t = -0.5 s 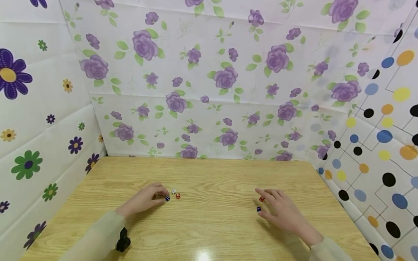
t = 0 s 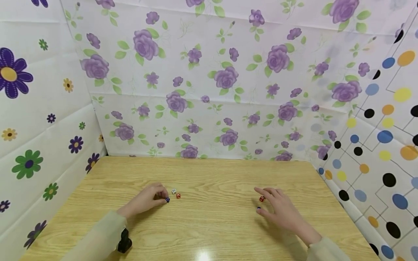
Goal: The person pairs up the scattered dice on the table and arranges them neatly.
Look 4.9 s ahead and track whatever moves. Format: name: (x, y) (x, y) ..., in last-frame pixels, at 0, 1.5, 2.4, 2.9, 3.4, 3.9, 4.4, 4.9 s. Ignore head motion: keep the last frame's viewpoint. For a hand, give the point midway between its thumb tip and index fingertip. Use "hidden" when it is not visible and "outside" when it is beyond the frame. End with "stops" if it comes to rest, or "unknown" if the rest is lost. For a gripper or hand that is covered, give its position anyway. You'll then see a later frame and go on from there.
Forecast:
blue die: (168, 200) (190, 211) (196, 216) (199, 219) (201, 220) (203, 220) stops
left hand: (166, 198) (188, 209) (194, 215) (197, 217) (198, 219) (200, 219) stops
right hand: (252, 196) (233, 202) (218, 212) (215, 214) (207, 217) (203, 218) stops

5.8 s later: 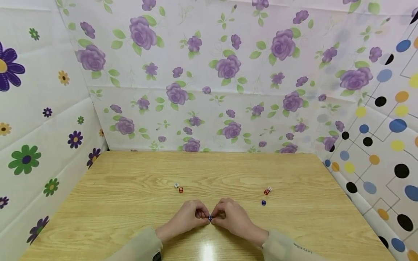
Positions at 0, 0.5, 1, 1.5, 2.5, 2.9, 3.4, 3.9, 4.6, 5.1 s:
blue die: (264, 202) (264, 202) (264, 202) (264, 202) (258, 204) (247, 207) (233, 210) (223, 215) (216, 218) (215, 219)
right hand: (209, 217) (213, 214) (245, 195) (259, 198) (254, 203) (244, 206) (230, 210) (220, 214) (213, 217) (213, 217)

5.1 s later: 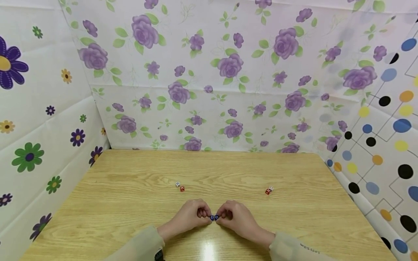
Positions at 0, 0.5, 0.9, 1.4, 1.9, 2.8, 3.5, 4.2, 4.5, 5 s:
left hand: (208, 217) (209, 217) (209, 217) (209, 217) (209, 217) (203, 207) (184, 188) stops

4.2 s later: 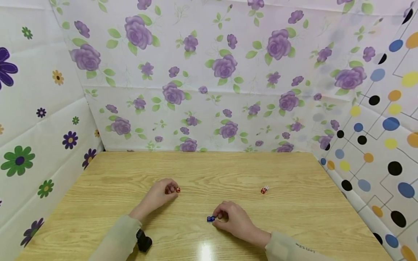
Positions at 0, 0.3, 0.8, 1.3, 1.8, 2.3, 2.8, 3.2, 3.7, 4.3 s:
red die: (178, 189) (178, 190) (178, 190) (181, 193) (192, 199) (202, 204) (206, 206) (208, 207) stops
left hand: (177, 190) (177, 189) (178, 190) (180, 193) (190, 198) (200, 203) (204, 205) stops

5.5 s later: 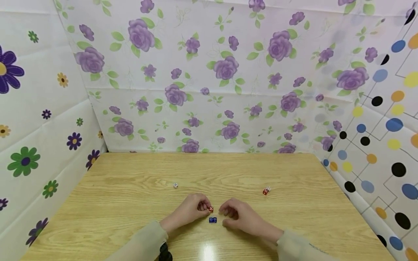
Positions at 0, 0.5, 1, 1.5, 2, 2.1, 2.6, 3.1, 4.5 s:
red die: (265, 192) (265, 192) (265, 192) (265, 193) (264, 193) (264, 193) (263, 194) (242, 200) (218, 208)
right hand: (219, 214) (247, 192) (260, 190) (261, 192) (260, 192) (260, 192) (258, 194) (239, 200) (216, 207)

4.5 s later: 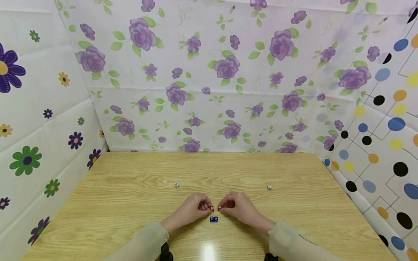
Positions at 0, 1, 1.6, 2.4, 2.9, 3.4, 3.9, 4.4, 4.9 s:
left hand: (209, 208) (209, 208) (209, 208) (209, 208) (208, 207) (187, 185) (174, 182) stops

